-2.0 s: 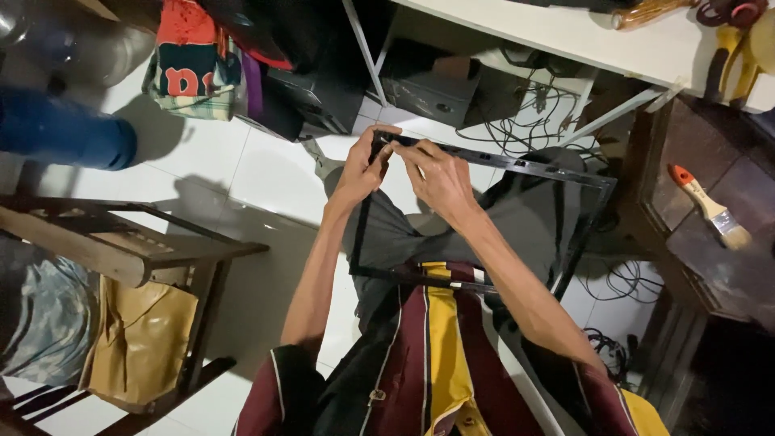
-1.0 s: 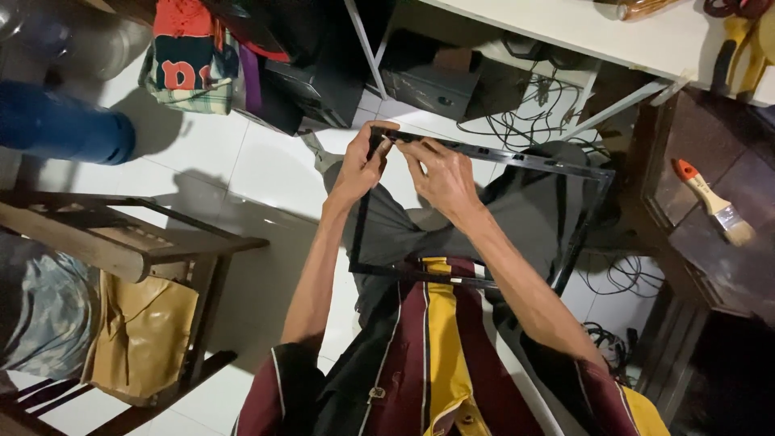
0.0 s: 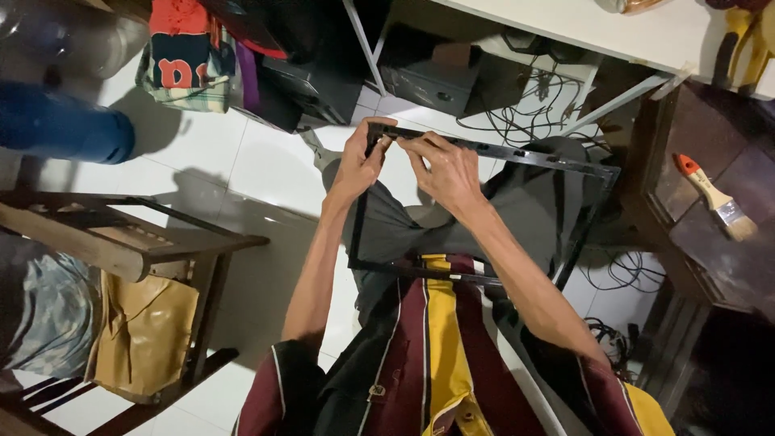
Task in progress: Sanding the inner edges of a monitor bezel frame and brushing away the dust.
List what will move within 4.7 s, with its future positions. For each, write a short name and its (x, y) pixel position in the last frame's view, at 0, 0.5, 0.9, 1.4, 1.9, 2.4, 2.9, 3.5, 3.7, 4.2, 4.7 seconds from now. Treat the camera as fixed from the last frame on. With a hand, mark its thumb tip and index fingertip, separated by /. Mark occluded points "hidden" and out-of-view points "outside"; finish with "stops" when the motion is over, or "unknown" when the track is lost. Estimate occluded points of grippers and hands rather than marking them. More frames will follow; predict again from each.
left hand: (380, 134)/(395, 120) (384, 134)/(397, 122) (385, 137)/(401, 124) (383, 138)/(398, 124) (382, 135)/(391, 119) (386, 137)/(394, 123) (386, 145)/(398, 133) (388, 151)/(400, 133) (391, 146)/(398, 127) stops

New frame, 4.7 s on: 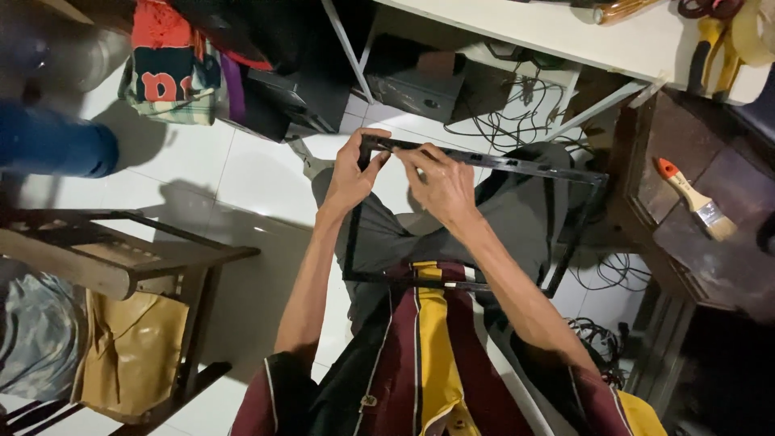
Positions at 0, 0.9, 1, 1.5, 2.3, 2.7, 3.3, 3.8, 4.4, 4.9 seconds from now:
black monitor bezel frame: (482, 160) (485, 158) (484, 158) (484, 159) (487, 162) (487, 160) (497, 155) (501, 152) (499, 154) (490, 152)
small thin metal file: (394, 150) (394, 149) (396, 150) (397, 151) (395, 154) (389, 169) (393, 155) (393, 156) (403, 153) (412, 155)
left hand: (382, 153)/(391, 136) (386, 150)/(393, 135) (386, 150)/(393, 135) (386, 150)/(393, 135) (385, 159)/(396, 140) (373, 158)/(392, 133) (374, 149)/(392, 124) (377, 150)/(401, 124) (374, 147)/(395, 131) (381, 148)/(391, 134)
right hand: (408, 159)/(395, 158) (406, 160)/(397, 157) (409, 160)/(398, 158) (411, 158)/(400, 157) (406, 163)/(397, 164) (402, 175)/(392, 175) (404, 178)/(392, 157) (403, 178)/(390, 159) (414, 174)/(400, 153) (420, 173)/(408, 156)

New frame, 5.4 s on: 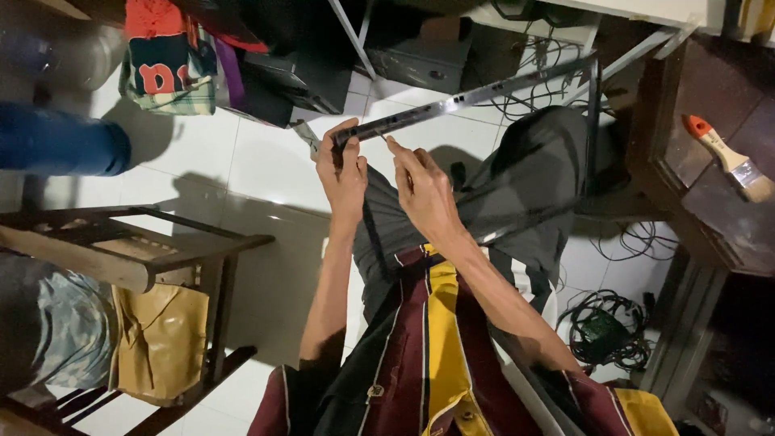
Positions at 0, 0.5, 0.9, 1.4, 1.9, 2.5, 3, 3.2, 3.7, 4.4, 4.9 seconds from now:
black monitor bezel frame: (463, 101) (451, 92) (453, 94) (454, 97) (454, 98) (448, 100) (444, 92) (443, 93) (440, 87) (442, 93) (445, 95)
small thin metal file: (385, 138) (385, 151) (404, 147) (387, 153) (385, 154) (384, 156) (386, 145) (390, 142) (383, 146) (385, 156) (389, 154)
left hand: (348, 137)/(358, 123) (359, 159)/(363, 143) (362, 160)/(366, 145) (360, 162)/(362, 148) (358, 163)/(361, 149) (355, 164)/(359, 148) (352, 156)/(354, 142) (353, 156)/(355, 142) (355, 155)/(356, 140) (368, 134)/(382, 145) (371, 134)/(387, 140)
right hand: (400, 161)/(384, 141) (400, 174)/(386, 154) (411, 171)/(397, 151) (403, 175)/(388, 158) (401, 177)/(387, 161) (402, 176)/(386, 161) (403, 164)/(386, 151) (407, 162)/(390, 149) (398, 168)/(381, 152) (403, 174)/(388, 154) (405, 171)/(387, 154)

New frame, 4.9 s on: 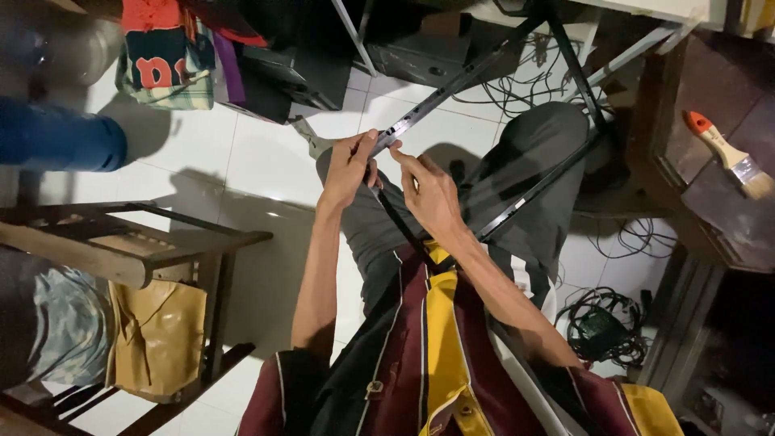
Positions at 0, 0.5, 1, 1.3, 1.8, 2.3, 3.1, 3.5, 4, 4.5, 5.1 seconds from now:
black monitor bezel frame: (448, 90) (445, 90) (446, 87) (441, 86) (446, 83) (449, 83) (444, 87) (434, 102) (377, 129) outside (341, 31)
small thin metal file: (391, 149) (393, 139) (389, 147) (413, 123) (411, 130) (413, 130) (424, 162) (467, 173) (464, 175) (438, 116) (380, 141)
left hand: (373, 129)/(389, 135) (370, 133)/(387, 150) (367, 135)/(381, 140) (365, 133)/(383, 136) (368, 136)/(389, 143) (372, 139)/(393, 146) (380, 145)/(393, 144) (381, 163)/(394, 165) (307, 184)/(323, 194) (323, 143)/(333, 137) (344, 131)/(367, 111)
right hand: (407, 166)/(389, 149) (410, 162)/(394, 151) (414, 161)/(399, 147) (431, 147)/(416, 127) (424, 151)/(412, 134) (426, 152)/(414, 138) (439, 176)/(430, 164) (475, 184)/(469, 173) (479, 189)/(468, 177) (462, 151)/(447, 120) (397, 165)/(381, 139)

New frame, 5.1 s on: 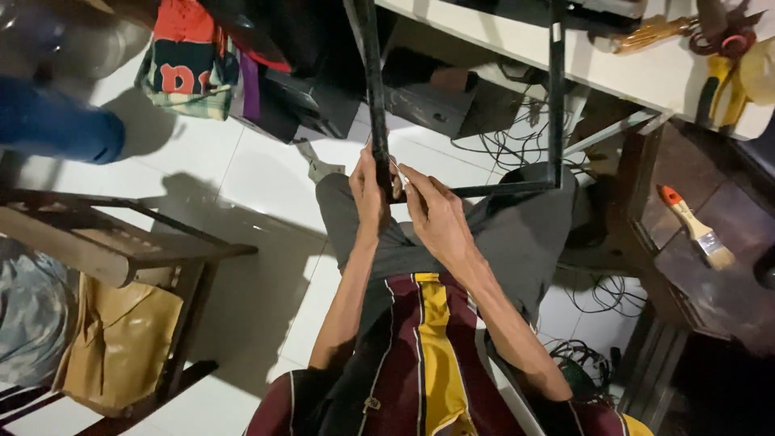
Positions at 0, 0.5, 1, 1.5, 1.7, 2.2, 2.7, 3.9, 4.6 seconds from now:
black monitor bezel frame: (372, 61) (378, 72) (389, 68) (397, 58) (401, 61) (401, 45) (400, 40) (389, 23) (388, 20)
left hand: (361, 150)/(384, 135) (378, 153)/(390, 135) (394, 155)/(400, 133) (406, 147)/(404, 123) (407, 147)/(404, 122) (401, 137)/(403, 113) (402, 136)/(406, 111) (391, 118)/(393, 96) (389, 120)/(397, 97)
right hand: (410, 189)/(399, 163) (412, 182)/(399, 158) (407, 189)/(407, 154) (413, 182)/(418, 144) (420, 177)/(416, 142) (425, 173)/(418, 139) (424, 169)/(417, 134) (419, 151)/(409, 120) (420, 156)/(411, 121)

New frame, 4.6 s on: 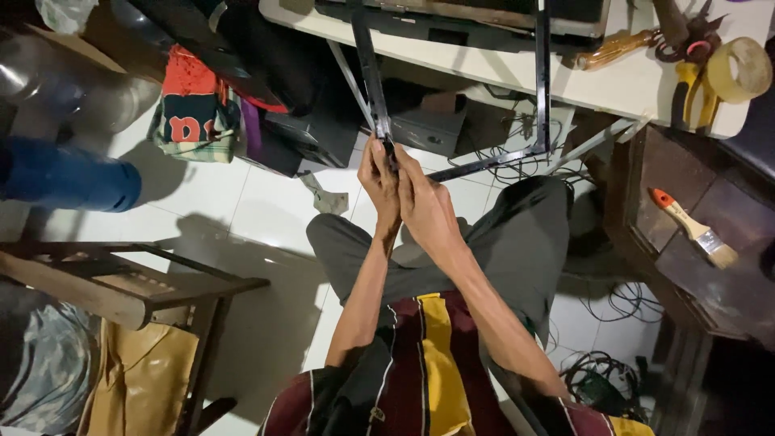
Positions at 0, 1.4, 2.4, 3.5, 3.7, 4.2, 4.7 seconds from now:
black monitor bezel frame: (366, 55) (364, 52) (359, 47) (370, 63) (371, 62) (372, 69) (375, 68)
left hand: (374, 145)/(381, 123) (374, 144)/(377, 124) (382, 142)/(379, 127) (371, 135)/(399, 139) (371, 139)/(403, 139) (370, 141)/(405, 144) (371, 138)/(392, 131)

